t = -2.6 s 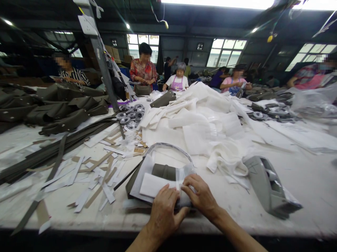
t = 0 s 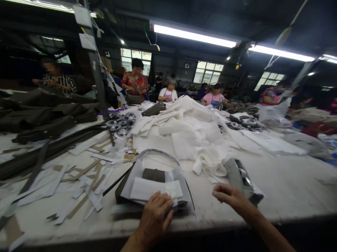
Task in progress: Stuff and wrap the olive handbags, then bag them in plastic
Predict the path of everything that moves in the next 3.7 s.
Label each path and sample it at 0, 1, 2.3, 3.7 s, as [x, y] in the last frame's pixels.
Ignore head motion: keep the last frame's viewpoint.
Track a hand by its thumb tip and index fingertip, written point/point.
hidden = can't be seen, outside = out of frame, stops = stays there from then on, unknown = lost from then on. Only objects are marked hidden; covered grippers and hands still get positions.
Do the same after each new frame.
olive handbag with white foam wrap: [153, 186] [151, 187] [170, 189] [168, 190]
left hand: [169, 210]/[175, 203] [172, 211]/[174, 204] [144, 205]/[153, 194] [147, 206]/[154, 198]
right hand: [216, 195]/[218, 200] [163, 168]/[163, 161] [157, 204]/[155, 186] [158, 201]/[153, 192]

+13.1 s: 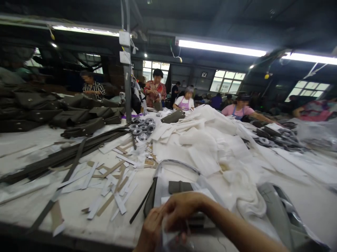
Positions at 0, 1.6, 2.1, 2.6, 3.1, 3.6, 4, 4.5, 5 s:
olive handbag with white foam wrap: [182, 200] [181, 191] [178, 189] [180, 184] [185, 198] [186, 198] [184, 197] [184, 199] [186, 197]
translucent wrapping strip: [170, 231] [156, 199] [152, 198] [159, 207] [178, 229] [176, 232] [174, 217] [175, 215] [176, 214]
left hand: [163, 221]/[170, 211] [148, 212]/[155, 197] [148, 211]/[151, 195] [153, 205]/[159, 194] [168, 217]/[177, 206] [168, 216]/[177, 207] stops

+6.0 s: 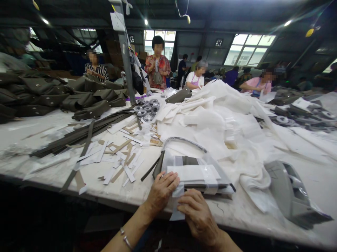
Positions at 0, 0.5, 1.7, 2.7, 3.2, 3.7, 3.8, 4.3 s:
translucent wrapping strip: [178, 197] [179, 188] [177, 171] [178, 168] stops
left hand: [172, 185]/[180, 180] [173, 185]/[179, 181] [173, 175]/[174, 182] [180, 189]/[186, 181] stops
right hand: [187, 208]/[178, 210] [189, 204]/[180, 205] [179, 172]/[181, 176] [274, 171]/[271, 171] [314, 193]/[309, 199] [325, 222]/[323, 231] [299, 207]/[298, 215] [181, 176]/[180, 174]

